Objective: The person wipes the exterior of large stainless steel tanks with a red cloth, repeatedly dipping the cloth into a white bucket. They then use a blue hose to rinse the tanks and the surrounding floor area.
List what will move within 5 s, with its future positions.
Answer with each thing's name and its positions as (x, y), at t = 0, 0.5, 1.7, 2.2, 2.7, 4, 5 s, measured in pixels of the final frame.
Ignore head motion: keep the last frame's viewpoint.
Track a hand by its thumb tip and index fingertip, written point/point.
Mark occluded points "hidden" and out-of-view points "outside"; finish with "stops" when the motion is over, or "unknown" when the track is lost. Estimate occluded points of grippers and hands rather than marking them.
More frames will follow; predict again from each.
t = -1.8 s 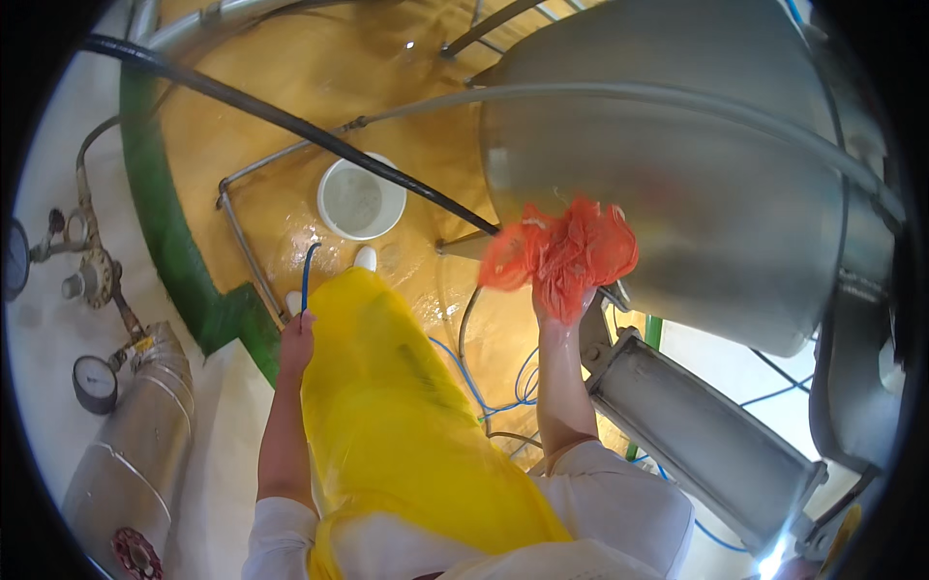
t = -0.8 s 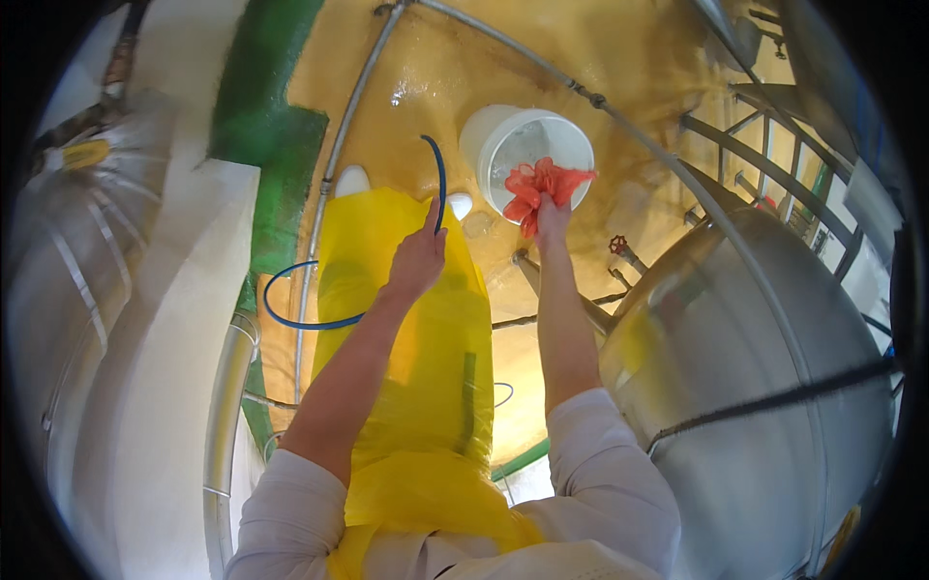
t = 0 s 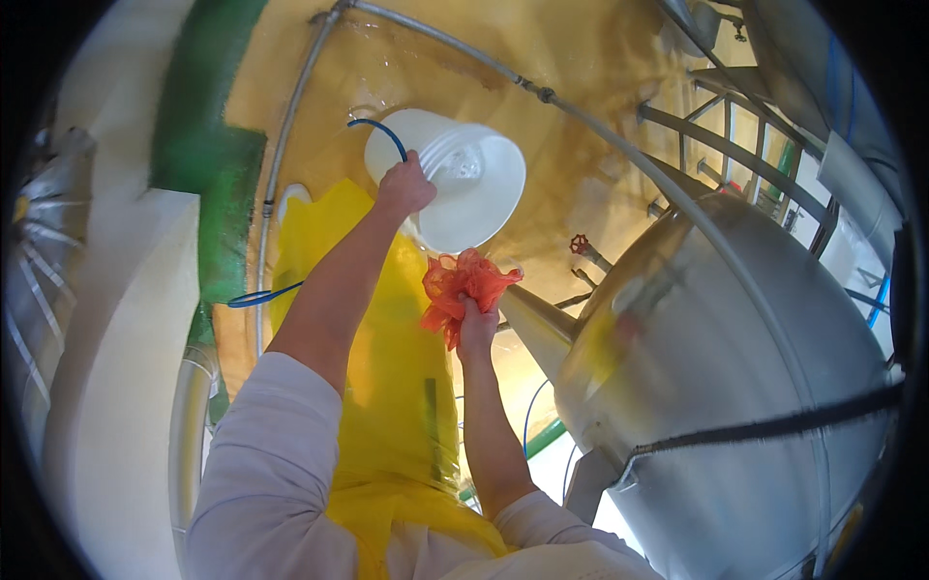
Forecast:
red cloth: (464, 286) (341, 253) (705, 514) hidden (797, 557) (696, 540) (487, 330)
white plastic bucket: (457, 181) (411, 347) (583, 210) (524, 87) (484, 52) (472, 34) (512, 203)
thin blue hose: (392, 138) (249, 253) hidden (257, 49) (263, 26) hidden (229, 87)
left hand: (420, 183)/(409, 162) (316, 312)/(269, 259) (407, 69)/outside (392, 1)/outside outside outside (411, 88)/(410, 32)
right hand: (463, 296)/(480, 274) (357, 267)/(348, 243) (701, 521)/(693, 527) unknown

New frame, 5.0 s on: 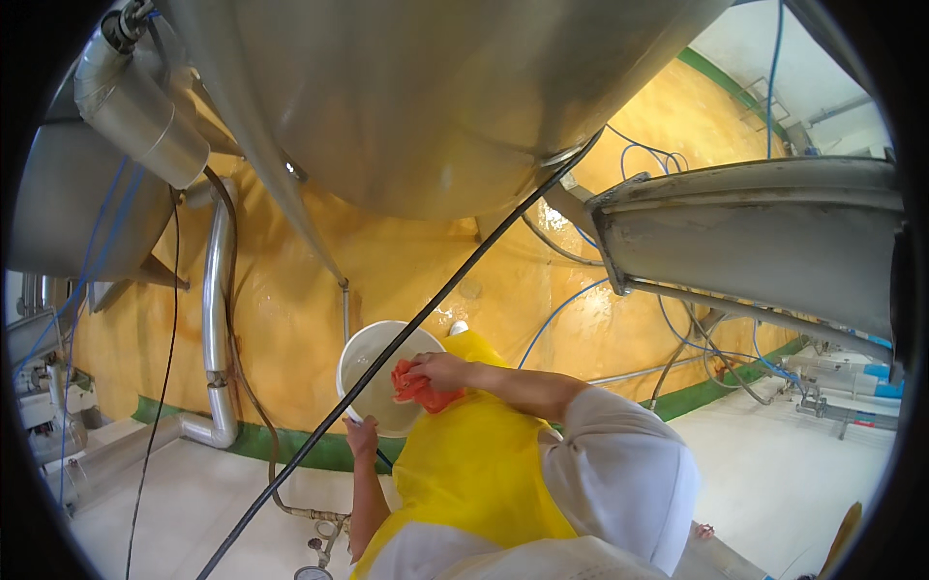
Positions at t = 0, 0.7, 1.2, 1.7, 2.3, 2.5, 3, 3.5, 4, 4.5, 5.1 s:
red cloth: (421, 387) (437, 330) (470, 159) (514, 183) (410, 225) (520, 202) (463, 195) (479, 207) (429, 229) (427, 324) (397, 402)
white plastic bucket: (386, 377) (394, 390) (360, 395) (340, 390) (359, 395) (361, 411) (360, 411) (368, 411) (372, 411) (385, 391) (395, 378)
thin blue hose: (383, 458) (377, 472) (340, 475) (321, 468) (334, 475) (348, 491) (354, 491) (357, 491) (360, 492) (346, 433) (342, 412)
left hand: (371, 420)/(358, 419) (369, 433)/(355, 428) (338, 437)/(325, 431) (315, 434)/(311, 432) (332, 440)/(323, 435) (338, 456)/(330, 451) (345, 457)/(337, 453) (350, 456)/(342, 452) (354, 456)/(346, 450) (360, 431)/(346, 425) (360, 419)/(346, 403)
right hand: (425, 383)/(408, 377) (432, 335)/(425, 329) (470, 164)/(472, 158) (503, 176)/(507, 172) (431, 215)/(423, 209) (536, 191)/(519, 178) (470, 199)/(466, 191) (480, 202)/(469, 192) (445, 214)/(425, 203) (421, 322)/(410, 319) (407, 402)/(395, 396)

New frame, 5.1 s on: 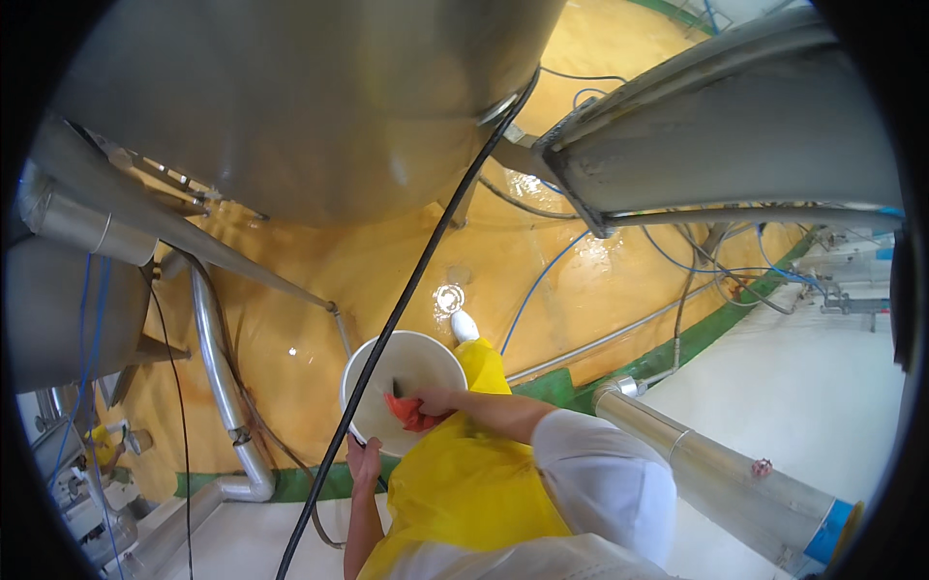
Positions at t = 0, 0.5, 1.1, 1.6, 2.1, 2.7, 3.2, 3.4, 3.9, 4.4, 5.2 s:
red cloth: (412, 412) (811, 114) (614, 130) (652, 100) (636, 146) (869, 223) (650, 216) (853, 215) (625, 98) hidden hidden
white plastic bucket: (401, 389) (398, 373) (388, 382) (378, 385) (377, 382) (358, 386) (358, 396) (360, 395) (363, 388) (374, 396) (385, 417)
thin blue hose: (357, 438) (394, 454) (404, 456) (390, 459) (384, 455) (365, 454) (361, 459) (366, 458) (374, 450) (410, 456) (437, 464)
left hand: (376, 440)/(359, 428) (377, 414)/(360, 411) (380, 423)/(371, 423) (370, 425)/(364, 423) (365, 421)/(358, 417) (348, 426)/(348, 422) (347, 431)/(351, 433) (355, 427)/(356, 428) (360, 423)/(361, 425) (374, 429)/(369, 436) (397, 449)/(393, 459)
right hand: (422, 409)/(409, 407) (824, 157)/(827, 122) (627, 155)/(617, 133) (657, 122)/(650, 99) (627, 174)/(619, 150) (876, 214)/(884, 208) (653, 201)/(698, 206) (827, 189)/(866, 209) (618, 110)/(609, 79) unknown

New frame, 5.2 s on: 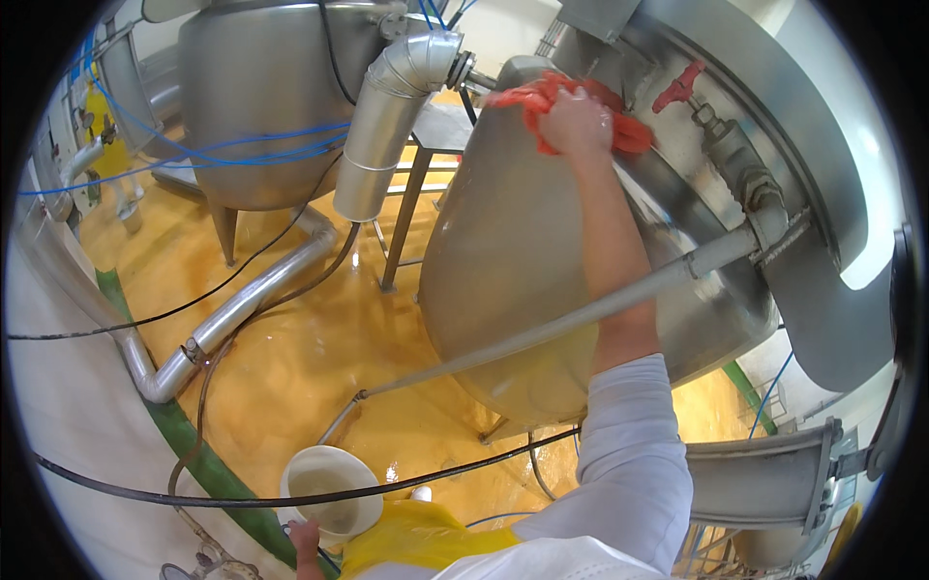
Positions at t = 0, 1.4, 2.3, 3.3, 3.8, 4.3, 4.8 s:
red cloth: (559, 109) (473, 322) (450, 319) (458, 493) (305, 442) (317, 433) (471, 142)
white plastic bucket: (330, 494) (331, 513) (336, 524) (321, 489) (317, 458) (304, 443) (286, 438)
thin blue hose: (328, 558) outside outside (279, 525) (257, 481) (247, 465) (239, 468)
left hand: (313, 520)/(296, 521) (320, 549)/(308, 550) (334, 566)/(325, 566) (308, 520)/(288, 522) (290, 485)/(271, 480) (279, 474)/(261, 467) (271, 472)/(251, 471)
right hand: (542, 108)/(557, 100) (469, 335)/(466, 320) (445, 331)/(444, 321) (455, 482)/(446, 475) (309, 444)/(298, 447) (335, 416)/(330, 420) (466, 152)/(470, 146)

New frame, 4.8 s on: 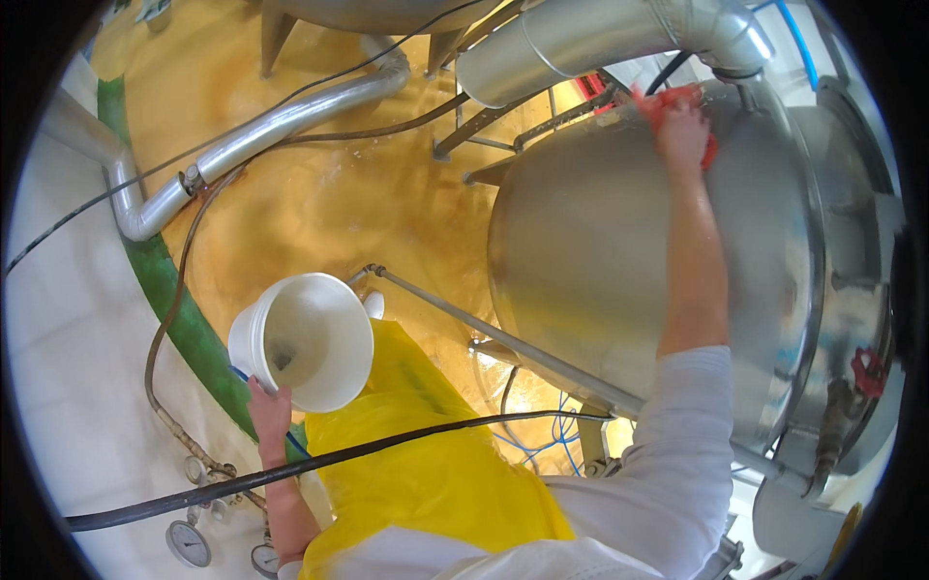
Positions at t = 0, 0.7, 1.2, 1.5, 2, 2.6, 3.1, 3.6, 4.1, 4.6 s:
red cloth: (674, 116) (622, 108) (530, 165) (613, 110) (496, 200) (476, 274) (365, 306) (322, 387) (514, 209) (534, 254)
white plastic bucket: (306, 342) (303, 379) (304, 384) (302, 386) (307, 390) (312, 367) (318, 350) (339, 359) (329, 348) (299, 353)
thin blue hose: (242, 376) (316, 480) (320, 484) (317, 485) (330, 486) (278, 429) (260, 388) (269, 390) (263, 373) (237, 384)
left hand: (283, 388)/(255, 377) (288, 438)/(272, 431) (293, 446)/(281, 439) (290, 445)/(276, 435) (300, 445)/(287, 436) (297, 426)/(277, 420) (304, 393)/(274, 389) (317, 411)/(286, 396) (308, 393)/(281, 380) (279, 399)/(255, 389)
right hand: (663, 123)/(667, 117) (596, 113)/(608, 108) (523, 168)/(531, 161) (584, 112)/(595, 114) (504, 201)/(511, 200) (472, 265)/(470, 265) (376, 294)/(364, 297) (322, 384)/(325, 385) (527, 222)/(524, 210) (552, 239)/(553, 230)

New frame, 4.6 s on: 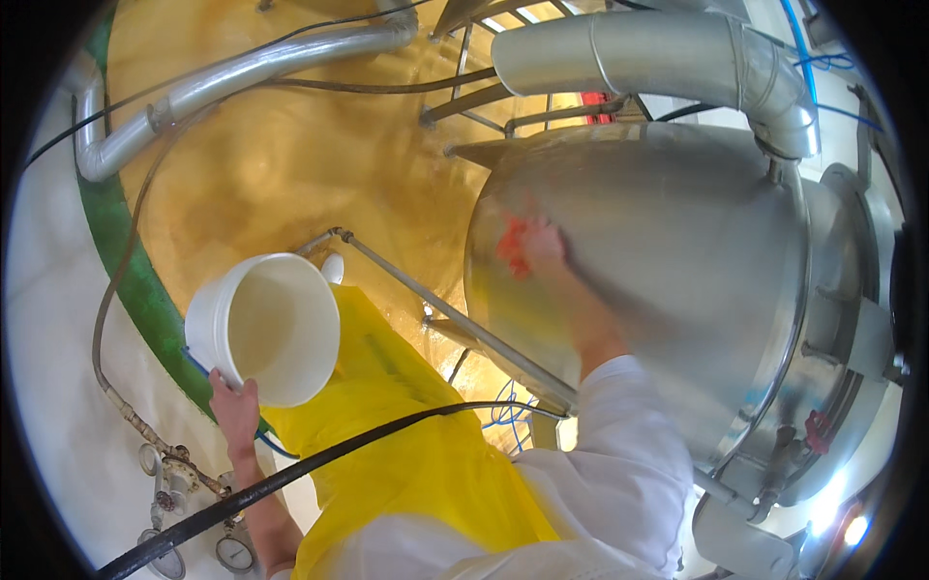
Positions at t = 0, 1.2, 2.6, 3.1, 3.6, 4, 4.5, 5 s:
red cloth: (518, 244) (541, 132) (584, 220) (687, 206) (727, 227) (768, 205) (778, 163) (749, 247)
white plastic bucket: (269, 329) (281, 356) (259, 324) (256, 321) (261, 312) (259, 307) (258, 313) (280, 298)
thin blue hose: (199, 365) (225, 407) (192, 369) (182, 364) (185, 351) (187, 347) (186, 351) (195, 314)
left hand: (247, 383)/(217, 369) (263, 423)/(244, 412) (232, 373)/(207, 363) (230, 370)/(204, 359) (231, 356)/(205, 347) (229, 350)/(199, 341) (233, 354)/(203, 346) (248, 328)/(219, 314)
right hand: (539, 232)/(540, 223) (538, 129)/(542, 128) (595, 224)/(593, 214) (691, 206)/(698, 195) (726, 228)/(732, 221) (775, 213)/(780, 208) (774, 176)/(790, 181) (740, 269)/(754, 263)

